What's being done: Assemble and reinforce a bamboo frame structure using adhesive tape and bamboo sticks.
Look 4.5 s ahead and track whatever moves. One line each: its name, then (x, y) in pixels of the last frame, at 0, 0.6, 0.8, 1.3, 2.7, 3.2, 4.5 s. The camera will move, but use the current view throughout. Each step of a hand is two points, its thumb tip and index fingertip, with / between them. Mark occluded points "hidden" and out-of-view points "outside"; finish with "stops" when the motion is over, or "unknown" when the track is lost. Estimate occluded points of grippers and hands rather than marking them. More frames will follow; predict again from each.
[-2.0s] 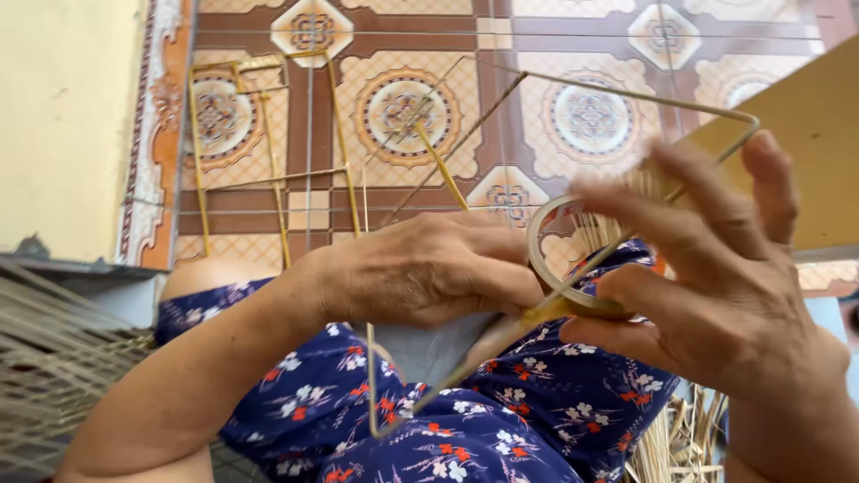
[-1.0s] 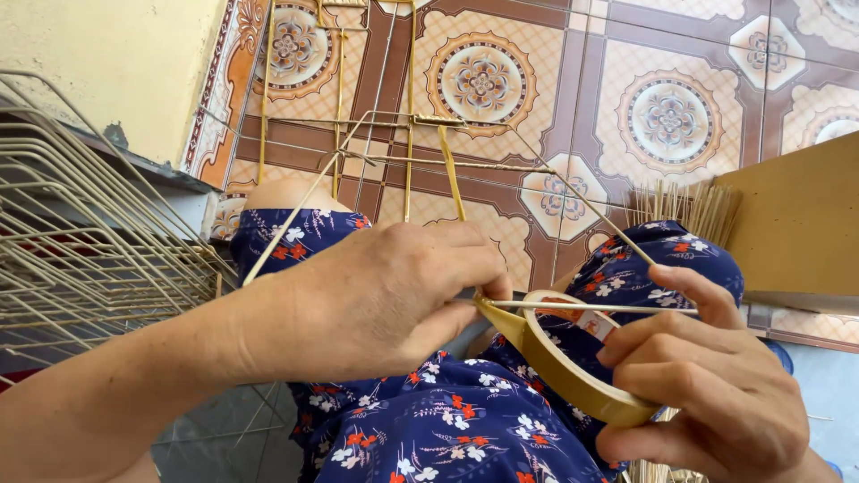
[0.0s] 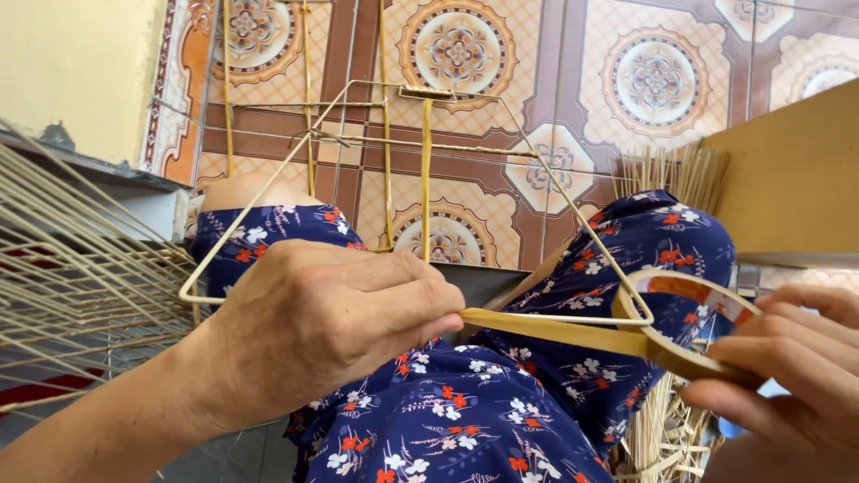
roll of tan adhesive tape: (691, 326) (674, 289) (694, 302) (642, 249) (596, 253) (445, 211) (659, 242)
thin trapezoid frame with tape strips: (423, 215) (422, 206) (412, 201) (404, 193) (390, 204) (472, 217) (486, 219)
left hand: (453, 333)/(435, 316) (441, 324)/(432, 305) (435, 310)/(425, 294) (421, 301)/(419, 276) (320, 263)/(319, 221) (329, 173)/(357, 180) (242, 188)/(250, 191)
right hand: (683, 404)/(716, 354) (641, 324)/(681, 274) (664, 338)/(709, 288) (617, 288)/(622, 252) outside/(627, 244) (541, 233)/(494, 238) (697, 248)/(693, 271)

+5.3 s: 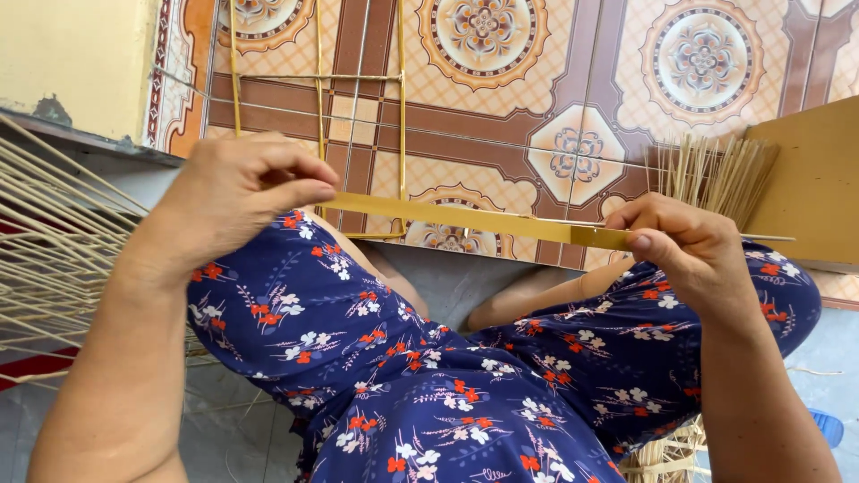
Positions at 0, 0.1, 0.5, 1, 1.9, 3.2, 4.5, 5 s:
roll of tan adhesive tape: (617, 237) (618, 237) (616, 233) (856, 257) (817, 240) (857, 228) (666, 213) outside
thin trapezoid frame with tape strips: (503, 221) (505, 222) (504, 216) (527, 217) (514, 207) (509, 209) (403, 146) (645, 196)
left hand: (328, 190)/(330, 178) (346, 197)/(350, 182) (348, 192)/(351, 183) (337, 192)/(338, 191) (438, 215)/(455, 190) (560, 224)/(581, 205) (657, 183)/(634, 179) outside
right hand: (631, 237)/(630, 253) (632, 236)/(633, 252) (658, 229)/(643, 253) outside (813, 223)/(818, 246) (759, 209)/(757, 197) (675, 213)/(673, 202) outside

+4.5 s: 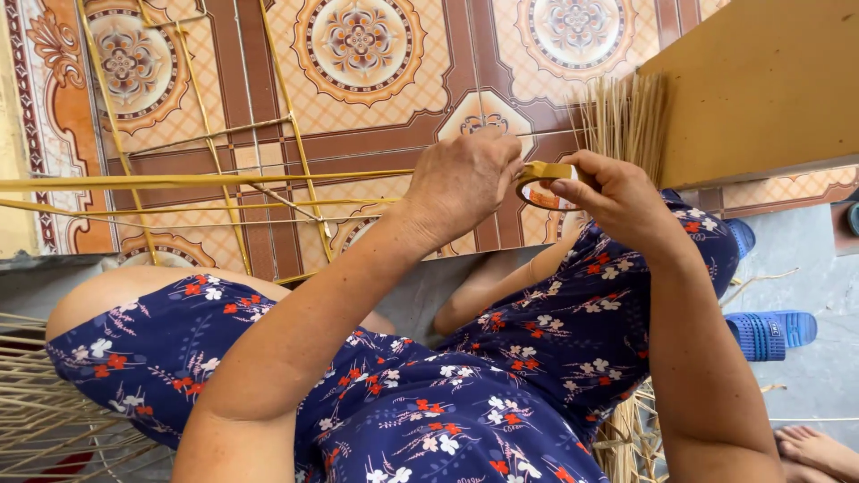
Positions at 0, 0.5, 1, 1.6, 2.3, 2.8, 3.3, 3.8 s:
roll of tan adhesive tape: (553, 185) (821, 242) (749, 165) (560, 292) (546, 339) (575, 329) (535, 300) (497, 335)
thin trapezoid frame with tape strips: (282, 192) (340, 232) (434, 339) (376, 244) (374, 273) (380, 276) (362, 283) (477, 238)
left hand: (524, 163)/(506, 165) (608, 322)/(596, 300) (271, 347)/(292, 281) (239, 360)/(268, 330) (314, 401)/(326, 361) (294, 362)/(294, 339) (355, 367)/(338, 322) (347, 278)/(336, 270)
right hand: (559, 183)/(558, 173) outside/(809, 232) outside/(849, 266) (680, 354)/(620, 275) (657, 385)/(583, 313) (635, 370)/(617, 330) (590, 298)/(600, 265) (829, 20)/(802, 47)

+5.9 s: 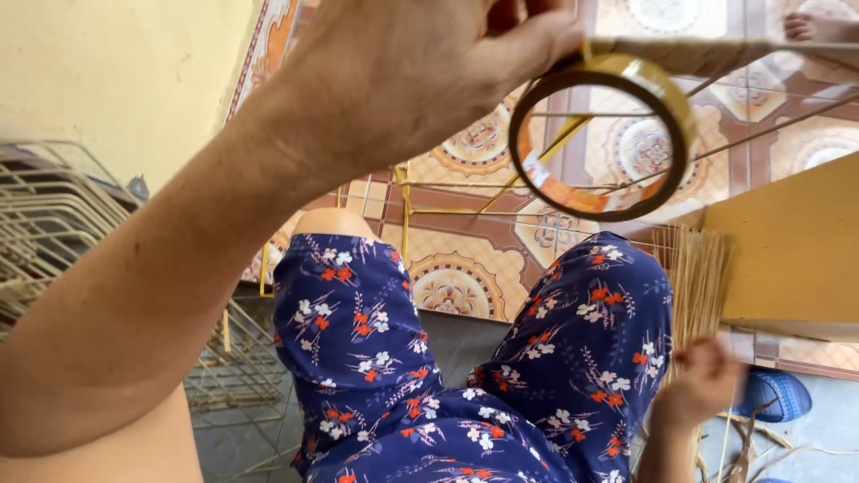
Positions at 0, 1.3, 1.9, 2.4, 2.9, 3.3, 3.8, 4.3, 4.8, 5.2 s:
roll of tan adhesive tape: (601, 137) (626, 363) (606, 249) (624, 219) (621, 217) (616, 242) (628, 216) (647, 161) (643, 96) (645, 74)
thin trapezoid frame with tape strips: (584, 127) (500, 261) (512, 184) (519, 188) (528, 177) (557, 189) (608, 180) (606, 164) (596, 126) (572, 116)
left hand: (563, 32)/(543, 22) (464, 316)/(462, 302) (499, 214)/(492, 207) (482, 200)/(545, 188) (527, 249)/(568, 231) (527, 264)/(555, 247) (544, 231)/(571, 219) (560, 186)/(582, 177) (552, 134)/(579, 123) (541, 119)/(570, 99)
right hand: (704, 336)/(720, 328) (647, 382)/(690, 363) (644, 237)/(641, 229) (701, 239)/(669, 188) (718, 222)/(658, 174) (843, 383)/(845, 373) unknown

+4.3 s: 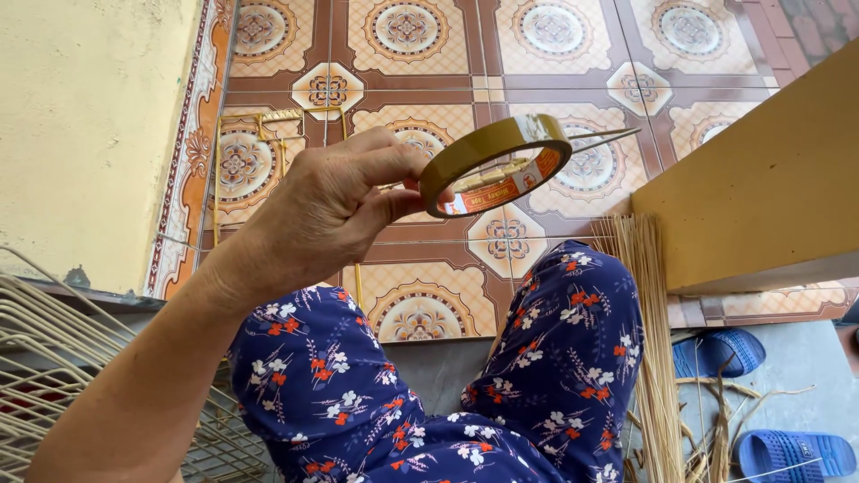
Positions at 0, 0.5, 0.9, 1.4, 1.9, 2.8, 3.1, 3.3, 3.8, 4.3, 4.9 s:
roll of tan adhesive tape: (495, 165) (475, 111) (469, 92) (483, 86) (476, 61) (472, 41) (456, 22) (447, 11) (452, 16) (319, 22) (465, 125)
thin trapezoid frame with tape strips: (463, 174) (445, 143) (422, 139) (422, 144) (415, 143) (398, 129) (402, 124) (403, 125) (398, 129) (413, 157) (410, 281)
metal scissors with dark handles: hidden hidden hidden (768, 382) (607, 374) (524, 216) (523, 203) (501, 179) (480, 172) (652, 115) (685, 260)
left hand: (430, 203)/(446, 191) (410, 158)/(429, 144) (396, 147)/(416, 125) (406, 132)/(423, 107) (393, 106)/(413, 98) (398, 97)/(408, 82) (388, 87)/(399, 68) (393, 86)/(401, 62) (389, 86)/(394, 77) (305, 94)/(297, 79) (402, 207)/(400, 182)

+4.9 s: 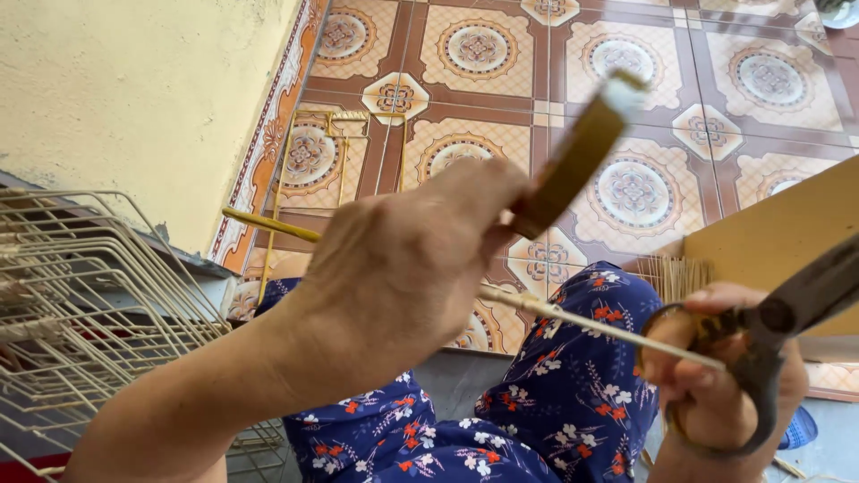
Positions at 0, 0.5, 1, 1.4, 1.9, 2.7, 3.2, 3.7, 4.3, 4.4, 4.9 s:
roll of tan adhesive tape: (577, 154) (652, 78) (779, 170) (752, 271) (793, 313) (784, 298) (779, 308) (816, 271) (731, 127) (774, 159) (768, 130)
thin trapezoid frame with tape strips: (476, 293) (493, 238) (492, 234) (482, 245) (484, 248) (489, 245) (492, 246) (501, 249) (474, 244) (474, 241) (483, 238)
metal scissors with dark handles: (774, 318) outside outside outside outside outside outside outside outside outside outside
left hand: (499, 222)/(503, 199) (595, 159)/(593, 131) (596, 181)/(628, 132) (573, 206)/(591, 192) (565, 226)/(574, 221) (561, 224)/(554, 208) (553, 215)/(555, 204) (596, 190)/(656, 153) (574, 205)/(599, 183) (571, 208)/(586, 196) (603, 247)/(622, 181)
right hand: (700, 352)/(700, 293) (771, 173)/(798, 125) (832, 147)/(809, 133) (825, 328)/outside (845, 339)/outside (814, 315)/outside (790, 319)/(826, 256) outside outside outside outside

